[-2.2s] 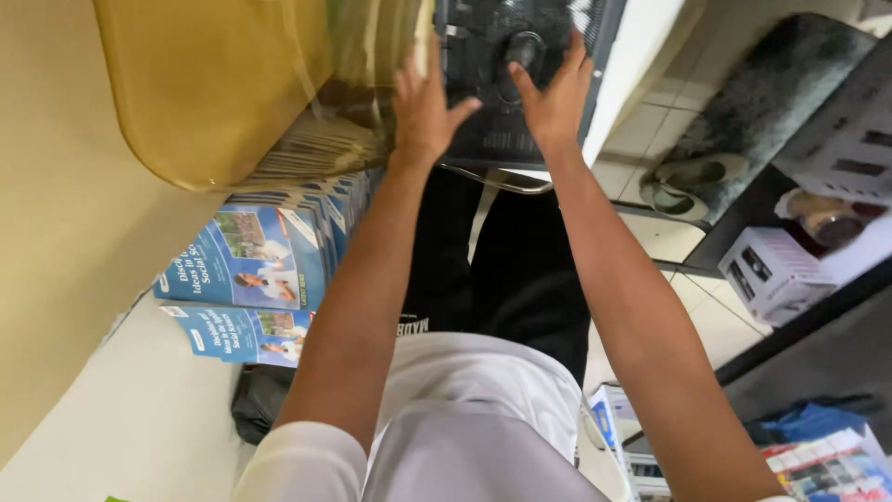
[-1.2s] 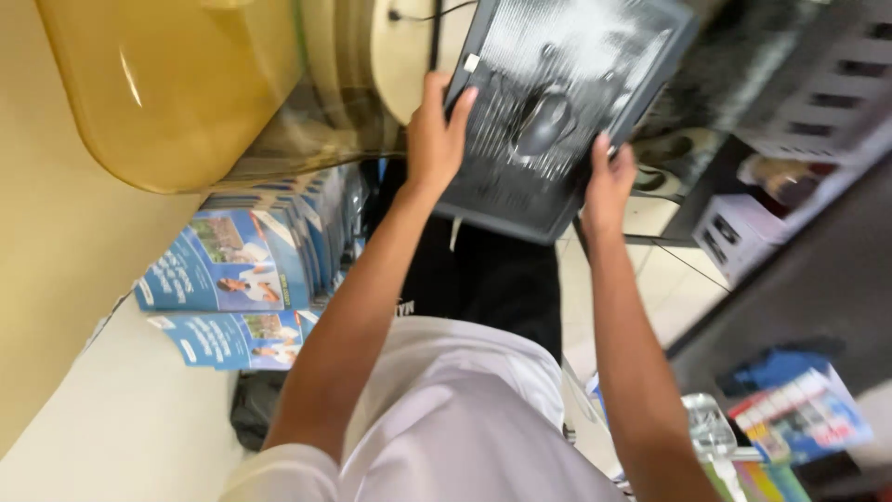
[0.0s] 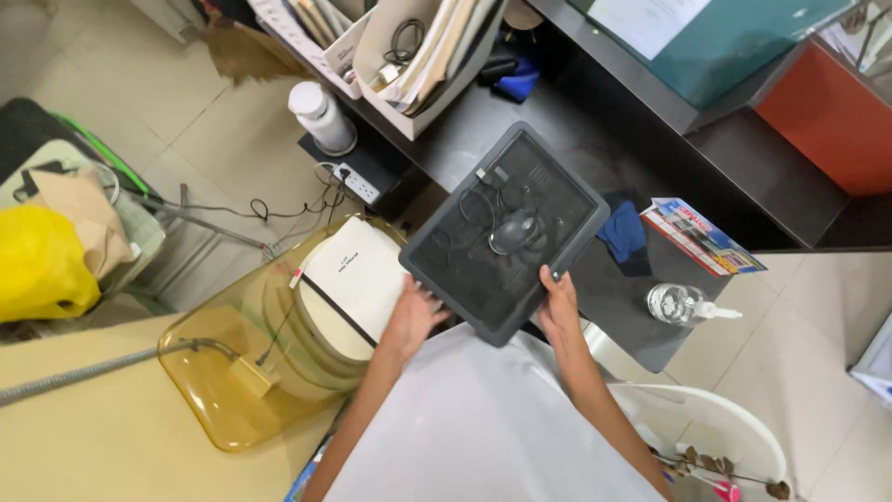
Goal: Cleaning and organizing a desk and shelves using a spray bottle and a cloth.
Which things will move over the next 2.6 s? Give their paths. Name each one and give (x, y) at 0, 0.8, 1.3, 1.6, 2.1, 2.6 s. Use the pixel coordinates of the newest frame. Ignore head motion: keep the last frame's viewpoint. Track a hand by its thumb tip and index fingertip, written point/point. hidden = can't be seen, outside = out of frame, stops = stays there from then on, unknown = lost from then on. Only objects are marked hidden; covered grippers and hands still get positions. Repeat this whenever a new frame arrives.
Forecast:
black laptop cooling pad: (505, 231) (537, 219) (552, 172) (559, 160) (567, 156) (575, 143)
black wired mouse: (514, 231) (543, 221) (547, 175) (557, 164) stops
left hand: (407, 274)/(434, 262) (482, 177)/(479, 189) (510, 125)/(494, 110) (516, 123)/(505, 99) (503, 200)/(490, 177) (518, 251)/(502, 231)
right hand: (543, 269)/(543, 257) (592, 265)/(600, 241) (579, 230)/(597, 228) (588, 217)/(609, 223) (601, 218)/(614, 225) (575, 172)/(610, 140)

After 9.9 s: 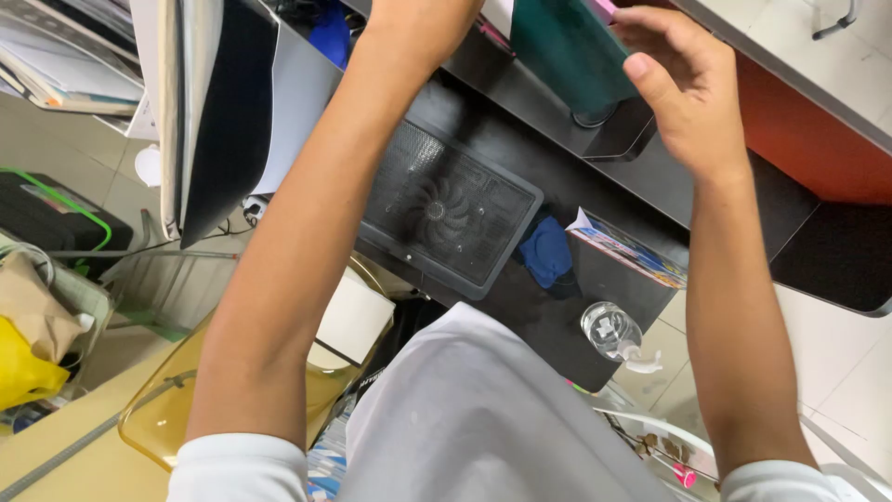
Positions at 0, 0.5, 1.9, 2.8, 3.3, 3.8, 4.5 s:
green folder with a paper sheet: (557, 42) (584, 40) (562, 43) (368, 95) stops
white folder with black spine: (351, 315) (351, 315) (351, 315) (351, 315) (244, 336) (255, 348) (155, 424)
right hand: (634, 67)/(630, 13) (631, 58)/(634, 51) (646, 59)/outside (250, 422)/(233, 405) (275, 348)/(283, 319) (287, 350)/(294, 340) (187, 465)/(200, 424)

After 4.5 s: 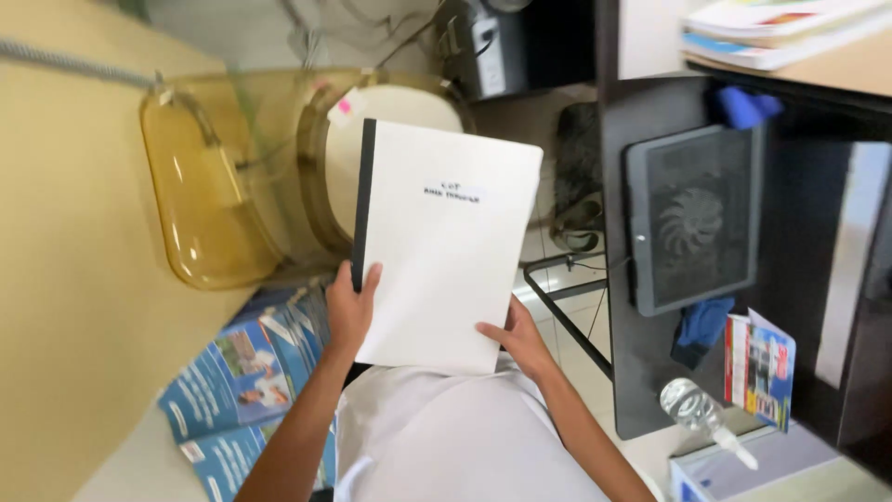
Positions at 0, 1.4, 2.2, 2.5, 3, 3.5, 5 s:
white folder with black spine: (443, 248) (625, 308) (621, 274) (621, 271) (641, 275) (628, 259) (617, 295)
colorful desk calendar: (760, 368) (760, 368) (760, 368) (760, 368) (778, 388) (814, 391) (786, 204)
left hand: (380, 264)/(367, 272) (685, 367)/(664, 357) (787, 335)/(744, 311) (790, 338)/(753, 308) (821, 349)/(803, 313) (792, 336)/(754, 295) (750, 349)/(733, 326)
right hand: (478, 321)/(486, 284) (792, 495)/(792, 464) (766, 394)/(759, 371) (765, 386)/(757, 366) (874, 419)/outside outside outside

